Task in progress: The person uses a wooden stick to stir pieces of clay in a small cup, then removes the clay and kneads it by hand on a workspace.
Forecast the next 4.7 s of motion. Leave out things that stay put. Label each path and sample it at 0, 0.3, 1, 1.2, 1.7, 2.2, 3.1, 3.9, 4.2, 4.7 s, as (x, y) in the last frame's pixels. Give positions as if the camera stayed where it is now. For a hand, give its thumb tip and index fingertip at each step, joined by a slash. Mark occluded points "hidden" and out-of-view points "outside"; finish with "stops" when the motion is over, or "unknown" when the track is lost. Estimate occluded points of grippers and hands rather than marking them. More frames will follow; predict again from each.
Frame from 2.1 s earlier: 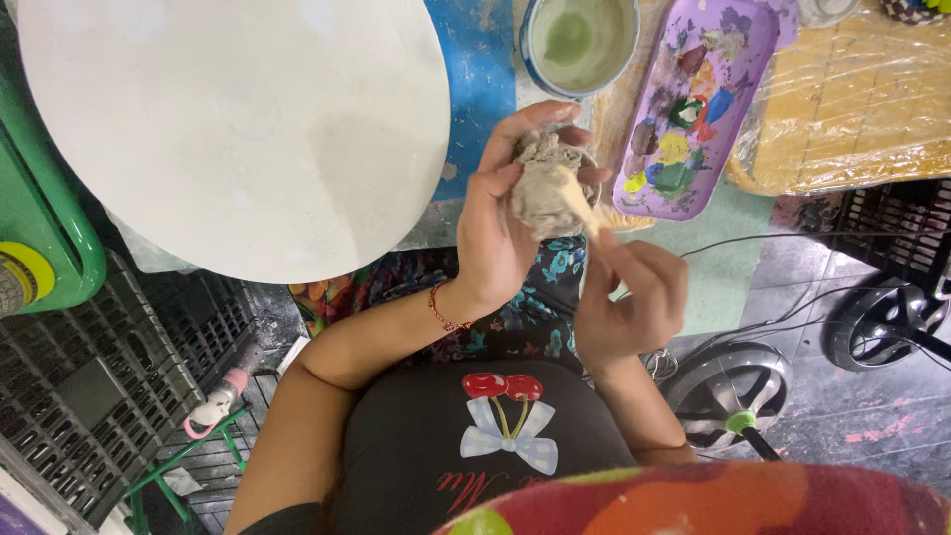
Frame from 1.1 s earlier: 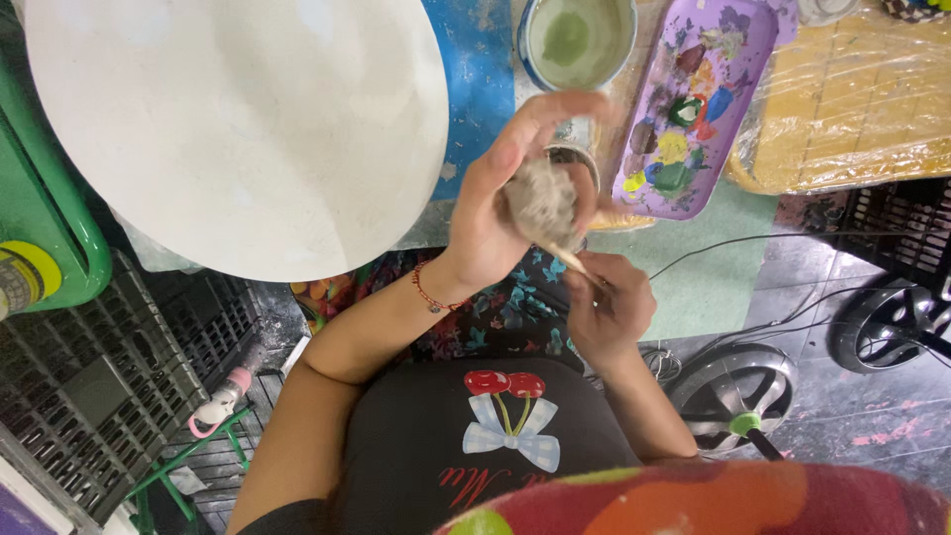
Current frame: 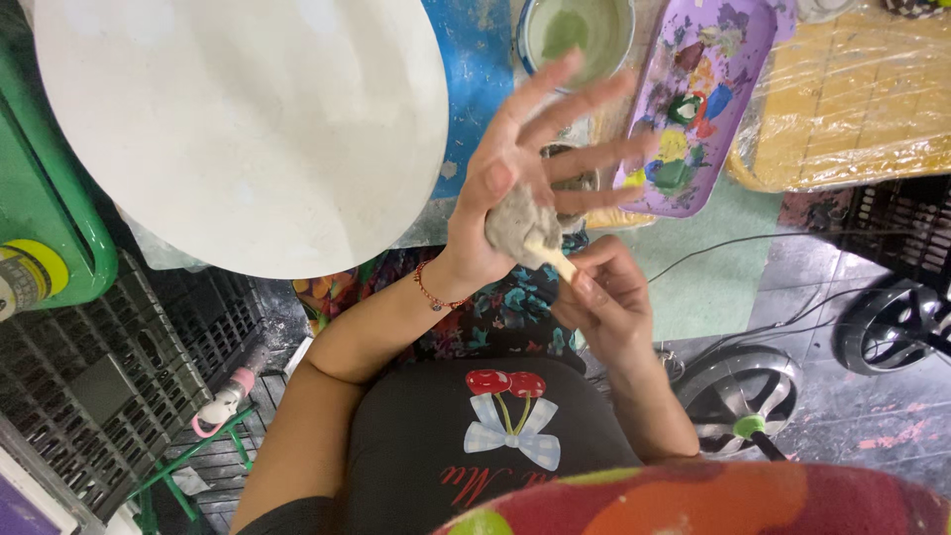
lump of gray clay: (520, 226) (503, 227) (435, 236) (461, 210) (520, 231) (559, 255) (292, 115) hidden hidden hidden
wooden sculpting stick: (562, 265) (558, 275) (580, 278) (702, 173) (714, 132) stops
left hand: (550, 170)/(530, 230) (526, 182)/(488, 241) (442, 220)/(421, 267) (452, 179)/(463, 239) (522, 179)/(535, 227) (549, 207)/(598, 177) outside unknown
right hand: (592, 276)/(585, 269) (574, 278)/(570, 270) (602, 292)/(605, 283) (687, 227)/(699, 211) (656, 201)/(693, 171) (507, 305)/(581, 211) (249, 97)/(289, 83) unknown

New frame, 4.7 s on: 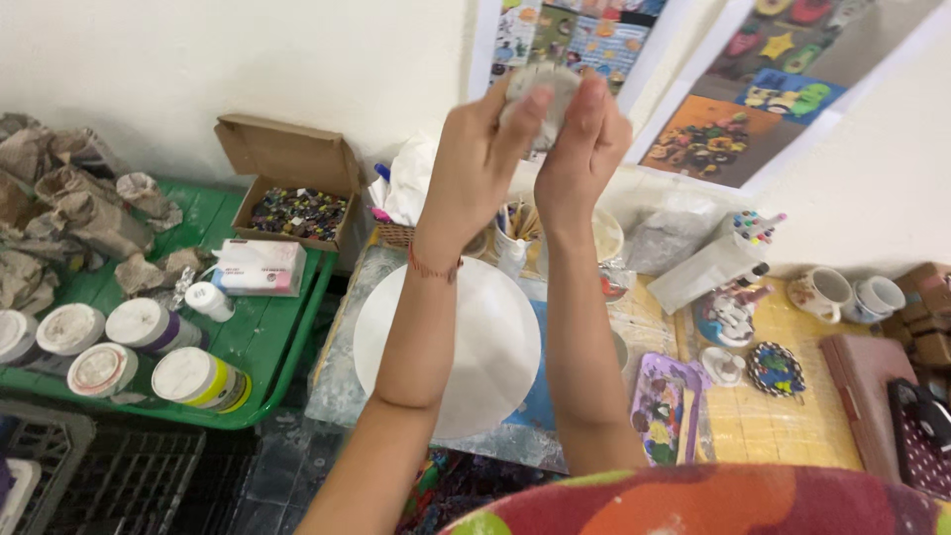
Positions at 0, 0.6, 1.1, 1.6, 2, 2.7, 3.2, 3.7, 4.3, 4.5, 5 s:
lump of gray clay: (541, 104) (536, 70) (540, 86) (540, 76) (557, 102) (580, 49) (558, 53) (531, 69) (560, 99) (558, 85) (518, 86)
left hand: (538, 99)/(547, 95) (522, 57)/(533, 50) (495, 56)/(507, 90) (560, 91)/(544, 58) (560, 120)/(562, 95) (575, 74)/(559, 13) (553, 51)/(536, 9) (534, 64)/(509, 75) (533, 64)/(530, 75) (529, 61)/(523, 71) (461, 26)/(536, 26)
right hand: (596, 87)/(562, 110) (576, 66)/(542, 73) (540, 80)/(534, 75) (620, 83)/(575, 85) (647, 87)/(589, 99) (606, 74)/(599, 48) (586, 62)/(568, 53) (584, 77)/(571, 56) (579, 72)/(563, 94) (575, 57)/(565, 88) (575, 78)/(522, 69)

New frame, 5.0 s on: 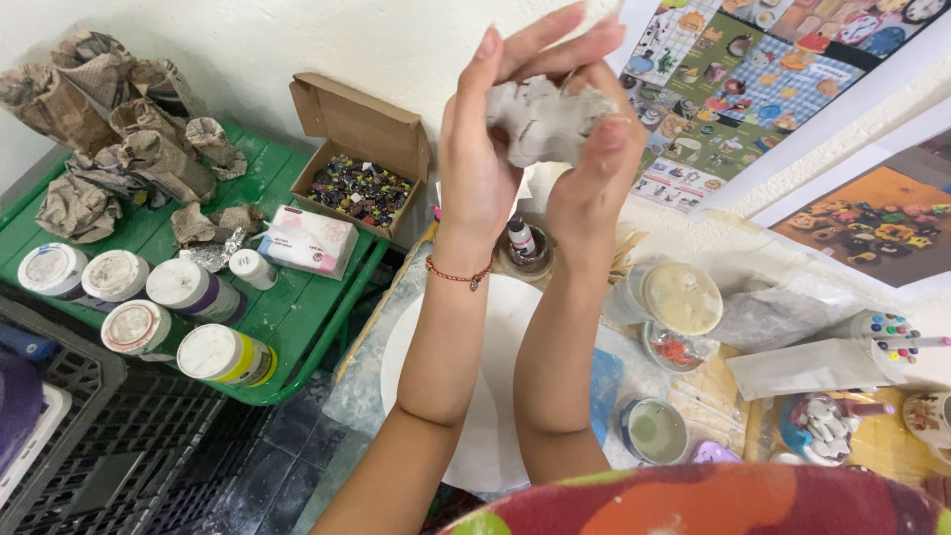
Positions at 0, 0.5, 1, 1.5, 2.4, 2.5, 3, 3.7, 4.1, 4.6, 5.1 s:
lump of gray clay: (547, 120) (547, 115) (626, 121) (550, 107) (532, 147) (526, 154) (510, 167) (518, 135) (561, 148) (560, 142) (560, 157)
left hand: (477, 42)/(577, 44) (448, 69)/(538, 16) (507, 101)/(601, 40) (479, 45)/(573, 25) (442, 66)/(518, 132) (429, 81)/(515, 153) (401, 81)/(463, 176) (428, 75)/(501, 39) (530, 65)/(554, 123) (591, 116)/(549, 138) (501, 88)/(541, 139)
right hand: (624, 127)/(555, 90) (537, 132)/(540, 62) (650, 98)/(605, 109) (586, 143)/(576, 77) (688, 105)/(615, 29) (684, 104)/(601, 31) (671, 103)/(561, 52) (541, 130)/(568, 59) (625, 94)/(583, 131) (633, 97)/(607, 112) (682, 109)/(645, 120)

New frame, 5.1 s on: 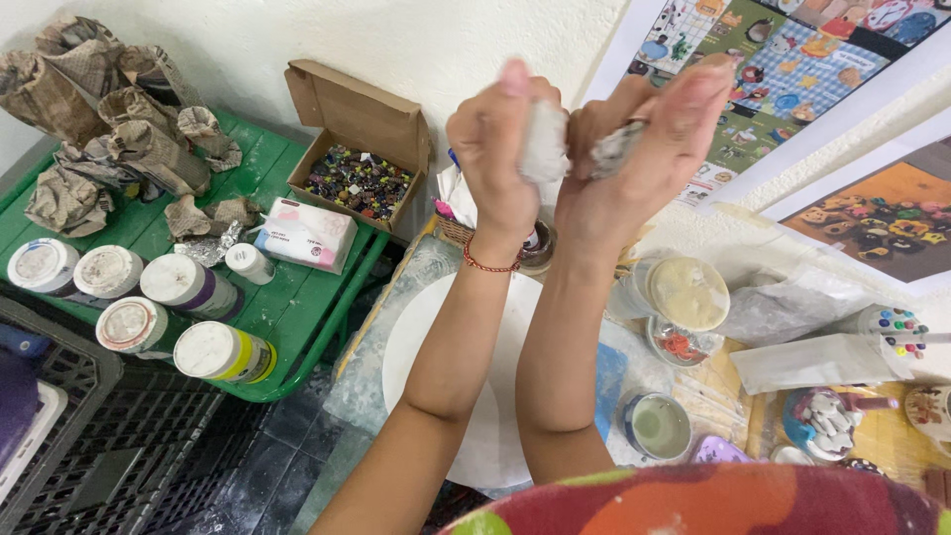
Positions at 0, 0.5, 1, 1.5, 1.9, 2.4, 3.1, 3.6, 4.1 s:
lump of gray clay: (568, 146) (644, 160) (825, 318) (718, 419) (702, 415) (691, 412) (719, 403) (786, 439) (857, 482)
left hand: (506, 73)/(547, 127) (599, 178)/(607, 168) (848, 362)/(799, 303) (701, 439)/(722, 380) (702, 396)/(715, 389) (673, 394)/(690, 380) (696, 405)/(712, 386) (794, 460)/(851, 455) (869, 521)/outside
right hand: (699, 94)/(659, 106) (806, 172)/(763, 151) (929, 339)/(901, 318) (703, 431)/(725, 410) (681, 436)/(700, 425) (674, 433)/(684, 419) (687, 440)/(705, 423) (776, 460)/(786, 438) (844, 485)/(875, 469)

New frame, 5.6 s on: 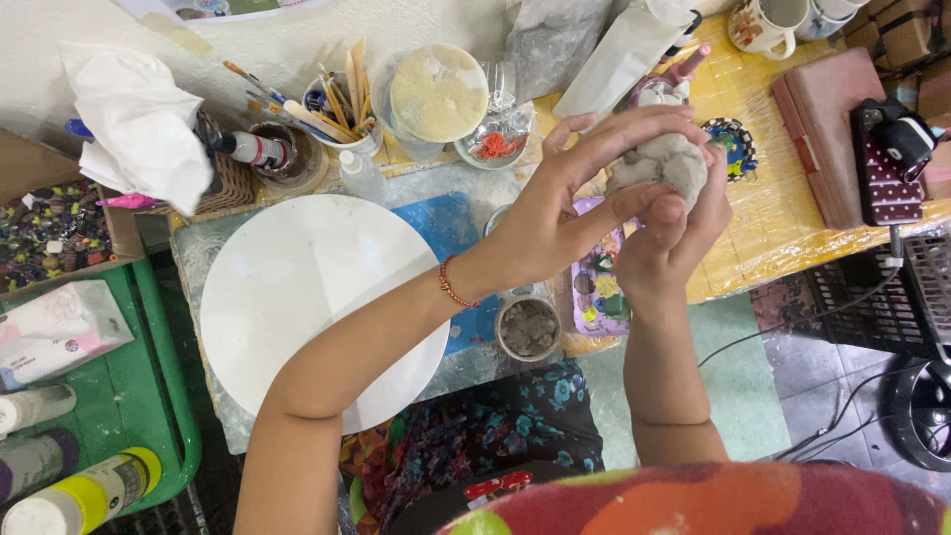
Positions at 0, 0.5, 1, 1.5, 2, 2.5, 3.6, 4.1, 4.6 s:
lump of gray clay: (657, 169) (641, 166) (690, 140) (602, 186) (627, 216) (628, 208) (620, 206) (595, 201) (608, 216)
left hand: (663, 206)/(678, 140) (630, 177)/(640, 133) (635, 197)/(618, 49) (629, 172)/(661, 126) (647, 225)/(678, 158) (623, 246)/(682, 157) (585, 159)/(642, 177) (588, 132)/(577, 207) (579, 170)/(664, 144)
right hand: (677, 208)/(669, 140) (668, 185)/(641, 143) (704, 159)/(711, 135) (589, 230)/(698, 200) (621, 268)/(699, 201) (642, 254)/(626, 210) (615, 199)/(640, 175) (638, 225)/(610, 156) (585, 227)/(618, 191)

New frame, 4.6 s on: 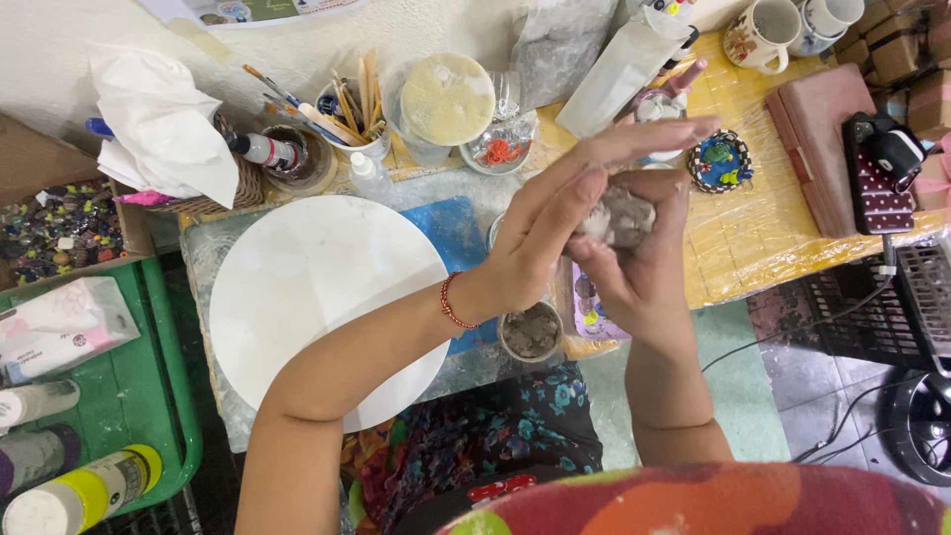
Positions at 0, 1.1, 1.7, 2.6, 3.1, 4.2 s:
lump of gray clay: (615, 217) (522, 178) (400, 117) (51, 101) outside outside
left hand: (590, 170)/(672, 146) (500, 105)/(539, 157) (319, 58)/(401, 69) outside outside outside
right hand: (592, 230)/(625, 194) (567, 280)/(642, 192) (485, 223)/(584, 64) outside outside outside

